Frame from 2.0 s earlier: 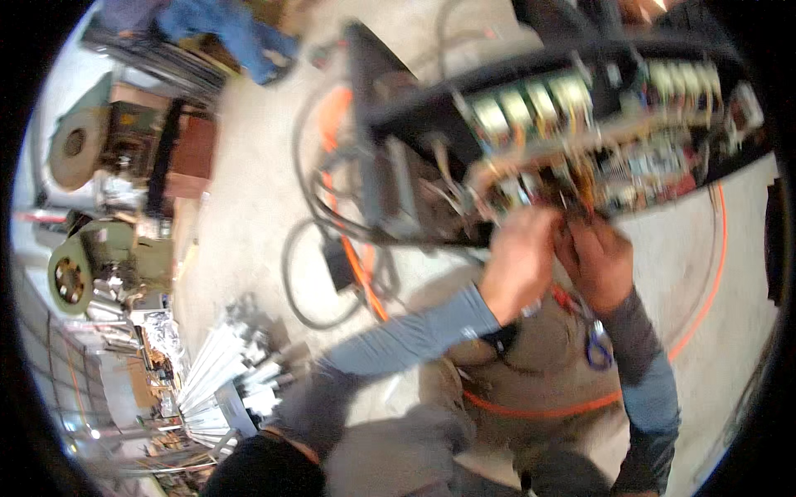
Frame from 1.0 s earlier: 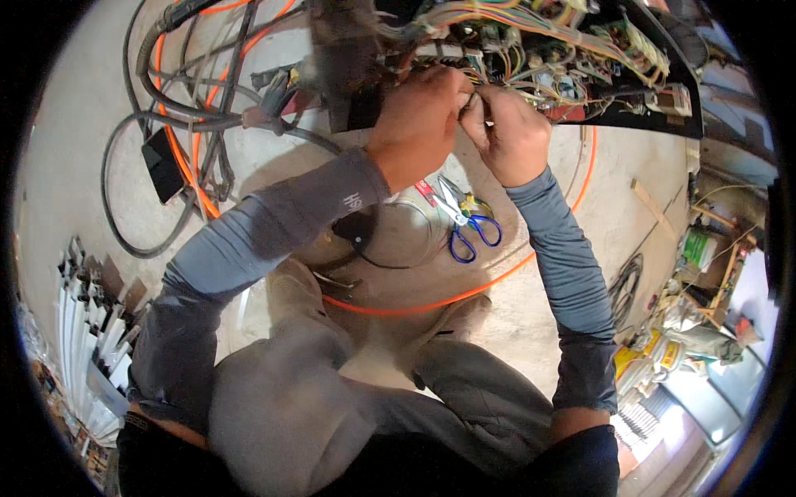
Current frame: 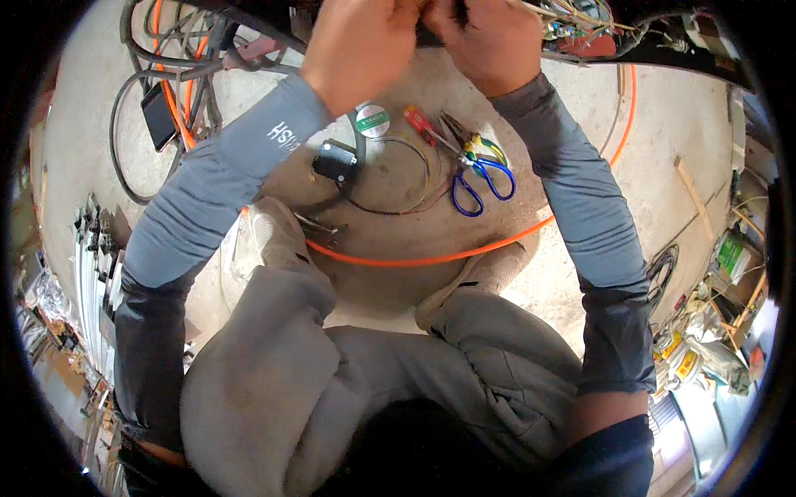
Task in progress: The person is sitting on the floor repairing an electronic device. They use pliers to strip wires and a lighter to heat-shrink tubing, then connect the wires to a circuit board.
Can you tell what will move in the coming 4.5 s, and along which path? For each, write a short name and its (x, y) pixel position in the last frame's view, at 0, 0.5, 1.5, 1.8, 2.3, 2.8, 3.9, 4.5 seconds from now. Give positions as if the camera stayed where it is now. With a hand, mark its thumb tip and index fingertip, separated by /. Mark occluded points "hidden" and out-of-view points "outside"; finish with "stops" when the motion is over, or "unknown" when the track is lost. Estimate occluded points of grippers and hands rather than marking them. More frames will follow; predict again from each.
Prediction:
thin green wire: hidden outside outside outside outside outside outside (452, 9)
left hand: outside outside/(417, 1) (421, 2)/outside (421, 3)/outside (408, 1)/outside (428, 6)/outside (428, 4)/(418, 7) (445, 22)/(445, 9)
right hand: outside (439, 5)/outside (426, 7)/outside (428, 5)/outside (432, 7)/outside (451, 20)/outside (457, 18)/outside (448, 33)/(464, 34)

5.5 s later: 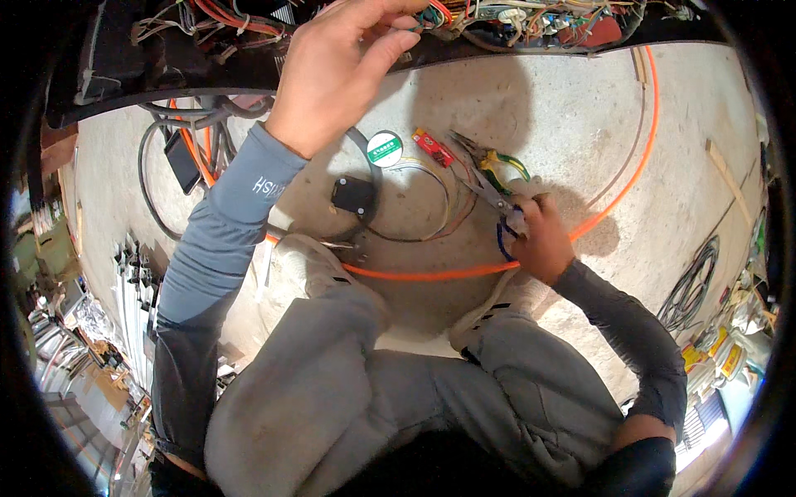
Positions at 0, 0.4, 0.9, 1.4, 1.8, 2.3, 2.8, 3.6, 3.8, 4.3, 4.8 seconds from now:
blue-handled scissors: (507, 212) (527, 215) (470, 189) (436, 89) (432, 78) (430, 74) (426, 72) (474, 149) (481, 163) (494, 181) (495, 184)
thin green wire: (425, 17) (423, 21) (430, 26) (433, 27) (413, 21) (410, 21) (404, 21) (392, 31) (393, 27) (394, 24) (388, 30)
left hand: (414, 35)/(410, 12) (406, 36)/(401, 21) (416, 41)/(422, 18) (413, 31)/(422, 15) (399, 35)/(402, 28) (400, 36)/(397, 35) (397, 37)/(399, 33) (388, 50)/(381, 41) (382, 48)/(376, 43) (374, 43)/(380, 40) (374, 46)/(376, 33)
right hand: (521, 234)/(517, 197) (528, 251)/(536, 210) (483, 183)/(440, 181) (401, 99)/(437, 73) (397, 88)/(437, 54) (397, 92)/(436, 51) (393, 98)/(433, 53) (448, 171)/(471, 125) (471, 183)/(486, 141) (501, 194)/(495, 165) (397, 51)/(384, 58)

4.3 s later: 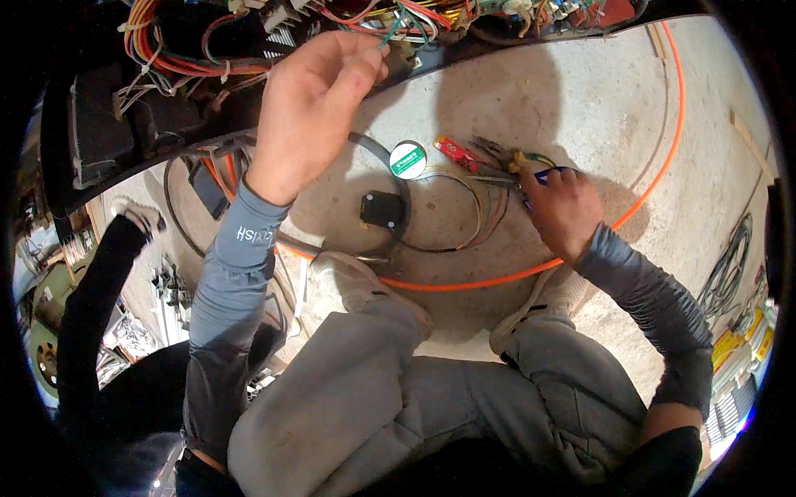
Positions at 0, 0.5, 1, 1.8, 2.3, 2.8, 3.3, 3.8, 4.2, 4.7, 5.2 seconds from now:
thin green wire: (389, 34) (384, 42) (384, 42) (385, 40) (391, 40) (397, 23) (397, 25) (402, 36) (409, 21) (393, 20) (397, 35)
left hand: (372, 59)/(379, 52) (372, 62)/(372, 47) (365, 75)/(358, 63) (364, 70)/(358, 61) (378, 61)/(367, 42) (398, 35)/(391, 39) (388, 32)/(390, 40) (382, 57)/(376, 44) (403, 37)/(393, 33) (388, 30)/(389, 43) (386, 57)/(379, 44)
right hand: (531, 195)/(522, 164) (397, 65)/(386, 72) (390, 64)/(380, 66) (394, 56)/(386, 61) (396, 63)/(396, 67) (406, 60)/(402, 66) (399, 70)/(393, 72) (420, 54)/(404, 57) (416, 54)/(406, 54) (413, 44)/(395, 58) (408, 63)/(408, 50)

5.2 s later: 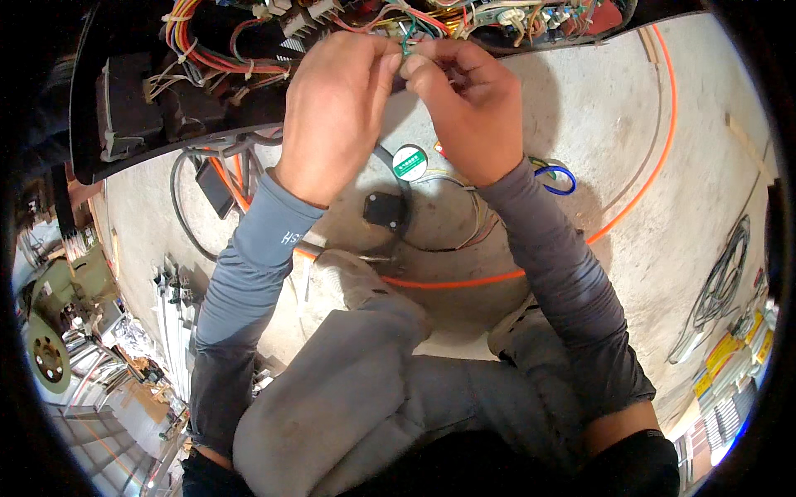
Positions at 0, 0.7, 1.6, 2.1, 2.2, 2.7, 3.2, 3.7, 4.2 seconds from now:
left hand: (395, 63)/(389, 52) (391, 61)/(384, 53) (397, 62)/(388, 55) (397, 53)/(387, 45) (396, 55)/(388, 46) (399, 68)/(393, 59) (401, 62)/(392, 58) (409, 57)/(395, 50) (409, 53)/(391, 49)
right hand: (415, 69)/(415, 58) (415, 70)/(426, 62) (403, 73)/(425, 59) (393, 104)/(408, 87) (397, 130)/(408, 112) (420, 64)/(420, 56) (425, 65)/(422, 55) (425, 66)/(431, 51) (433, 52)/(440, 48)

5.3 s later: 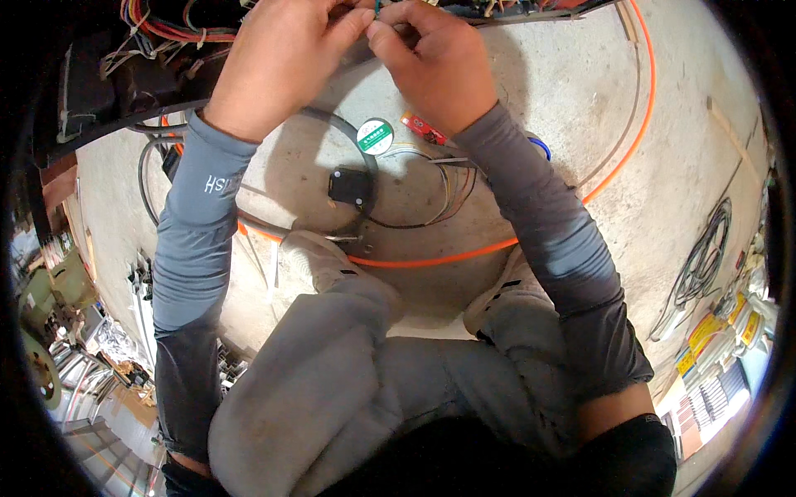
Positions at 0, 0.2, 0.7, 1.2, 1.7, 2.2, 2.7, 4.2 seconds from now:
left hand: (365, 13)/(353, 12) (373, 13)/(359, 15) (365, 13)/(350, 15) (362, 19)/(348, 11) (358, 17)/(350, 1) (351, 20)/(338, 13) (335, 29)/(339, 15) (359, 25)/(350, 28)
right hand: (377, 36)/(386, 33) (381, 31)/(392, 31) (375, 30)/(397, 34) (381, 27)/(394, 24) (379, 22)/(393, 22) (381, 21)/(394, 18) (386, 28)/(392, 14) (405, 20)/(387, 1)

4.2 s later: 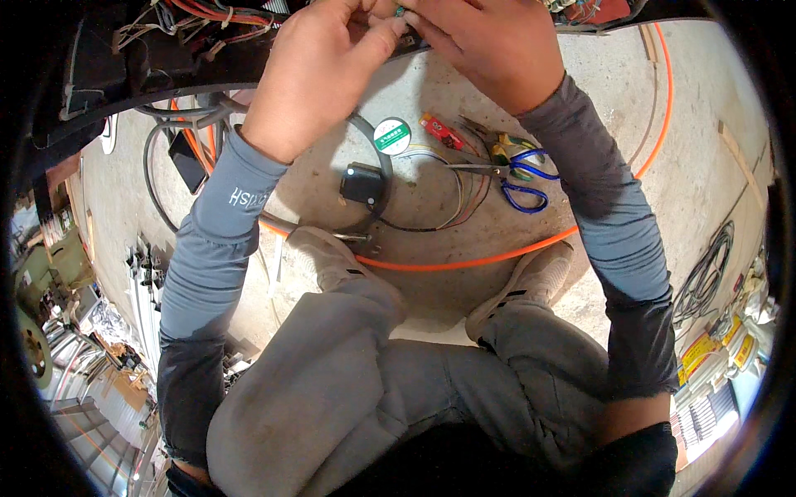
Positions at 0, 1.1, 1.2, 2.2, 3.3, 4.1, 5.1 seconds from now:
thin green wire: (400, 11) outside outside (416, 9) (415, 10) (420, 9) (429, 3)
left hand: (396, 19)/(385, 22) (396, 9)/(385, 11) (396, 9)/(384, 10) (404, 21)/(402, 13) (403, 23)/(396, 15) (412, 17)/(403, 4) (435, 13)/(409, 16)
right hand: (443, 20)/outside (437, 11)/outside (437, 11)/outside (439, 30)/(442, 7) (421, 29)/(423, 29) (424, 24)/(428, 24) (429, 24)/(441, 23)

